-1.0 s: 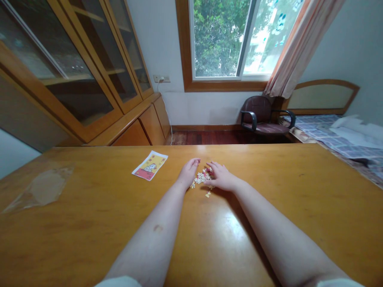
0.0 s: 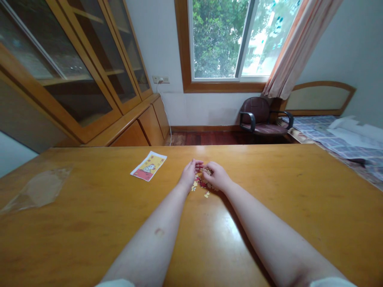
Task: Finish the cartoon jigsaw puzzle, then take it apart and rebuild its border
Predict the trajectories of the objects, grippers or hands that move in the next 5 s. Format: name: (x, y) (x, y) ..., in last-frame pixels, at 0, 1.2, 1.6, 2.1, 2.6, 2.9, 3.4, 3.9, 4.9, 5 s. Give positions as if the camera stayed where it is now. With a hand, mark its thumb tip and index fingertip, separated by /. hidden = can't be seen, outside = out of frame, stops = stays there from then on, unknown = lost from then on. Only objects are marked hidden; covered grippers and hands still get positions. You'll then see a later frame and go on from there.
left hand: (194, 157)/(202, 163) (198, 162)/(200, 160) (206, 169)/(205, 164) (206, 168)/(204, 163) (195, 162)/(195, 158) (188, 167)/(187, 160) (188, 173)/(178, 160) (188, 174)/(179, 163) unknown
right hand: (203, 173)/(202, 172) (205, 171)/(204, 160) (198, 191)/(197, 169) (196, 186)/(191, 172) (201, 172)/(201, 162) (217, 168)/(218, 157) (220, 174)/(228, 159) (218, 174)/(226, 162) stops

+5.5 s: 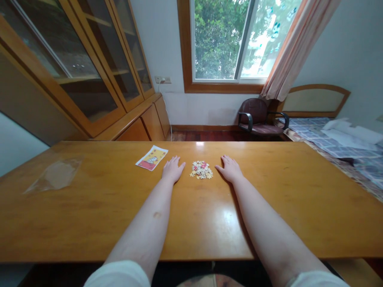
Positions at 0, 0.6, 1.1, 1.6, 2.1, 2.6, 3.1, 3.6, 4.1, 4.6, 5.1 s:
pile of small jigsaw pieces: (201, 170) (201, 170) (201, 170) (201, 170) (201, 170) (201, 170) (201, 170) (201, 170) (204, 168) (203, 155) (199, 152)
left hand: (184, 163)/(180, 157) (184, 163)/(181, 159) (188, 164)/(190, 161) (190, 168)/(194, 161) (188, 166)/(189, 162) (187, 166)/(188, 166) (187, 165)/(189, 166) (199, 171)/(198, 159) (209, 167)/(203, 159) (207, 152)/(201, 148) (198, 144)/(194, 142)
right hand: (216, 165)/(222, 157) (211, 173)/(210, 171) (214, 166)/(214, 166) (215, 166)/(213, 166) (216, 165)/(214, 165) (216, 164)/(214, 163) (217, 165)/(215, 165) (201, 181)/(203, 160) (200, 176)/(200, 161) (199, 161)/(198, 150) (197, 158)/(202, 146)

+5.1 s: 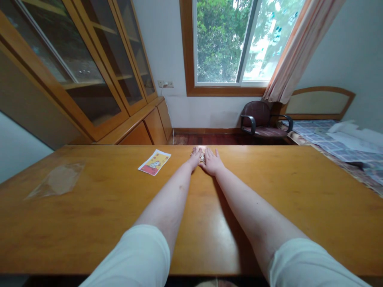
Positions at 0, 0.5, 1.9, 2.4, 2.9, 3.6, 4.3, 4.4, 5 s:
left hand: (201, 148)/(197, 146) (199, 160)/(201, 156) (198, 170)/(200, 167) (197, 170)/(198, 164) (196, 171)/(198, 165) (200, 172)/(204, 170) (203, 173)/(206, 169) (206, 174)/(207, 167) (210, 176)/(208, 166)
right hand: (200, 162)/(205, 150) (224, 165)/(222, 165) (213, 172)/(209, 169) (212, 171)/(213, 173) (213, 170)/(214, 173) (214, 169)/(213, 169) (214, 169)/(212, 164) (213, 170)/(212, 163) (215, 169)/(211, 168)

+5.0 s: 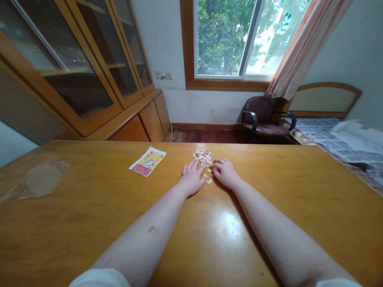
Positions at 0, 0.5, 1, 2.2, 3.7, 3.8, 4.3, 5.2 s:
left hand: (208, 177)/(206, 166) (208, 177)/(206, 165) (206, 175)/(207, 173) (197, 172)/(204, 168) stops

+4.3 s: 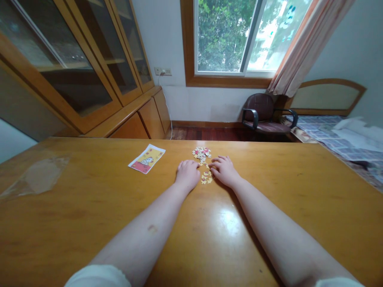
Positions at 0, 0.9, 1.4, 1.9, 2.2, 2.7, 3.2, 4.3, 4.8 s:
left hand: (195, 170)/(199, 167) (196, 169)/(201, 164) (203, 170)/(206, 160) (203, 165)/(204, 164) (204, 170)/(204, 168) (199, 166)/(200, 163) (194, 164)/(194, 164) (185, 153)/(187, 151) (191, 156)/(195, 156)
right hand: (211, 168)/(208, 168) (213, 167)/(214, 167) (214, 166)/(213, 167) (213, 166)/(211, 166) (214, 163)/(214, 162) (211, 166)/(210, 165) (214, 164)/(213, 164) (216, 153)/(217, 151) (210, 158)/(212, 159)

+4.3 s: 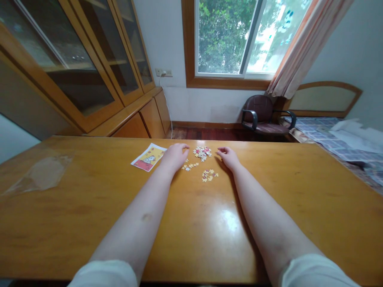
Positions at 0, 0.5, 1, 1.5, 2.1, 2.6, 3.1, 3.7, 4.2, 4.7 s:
left hand: (186, 152)/(188, 150) (192, 155)/(196, 155) (192, 156)/(196, 156) (191, 157)/(196, 157) (189, 155)/(194, 156) (190, 158)/(197, 159) (193, 163)/(198, 167) (193, 162)/(200, 163) (195, 164)/(203, 165) (193, 162)/(197, 167)
right hand: (216, 153)/(217, 151) (211, 158)/(213, 159) (210, 160)/(212, 162) (206, 160)/(205, 164) (211, 159)/(213, 160) (205, 164)/(206, 167) (206, 163)/(206, 162) (208, 160)/(211, 163) (205, 163)/(204, 166) (205, 166)/(207, 166)

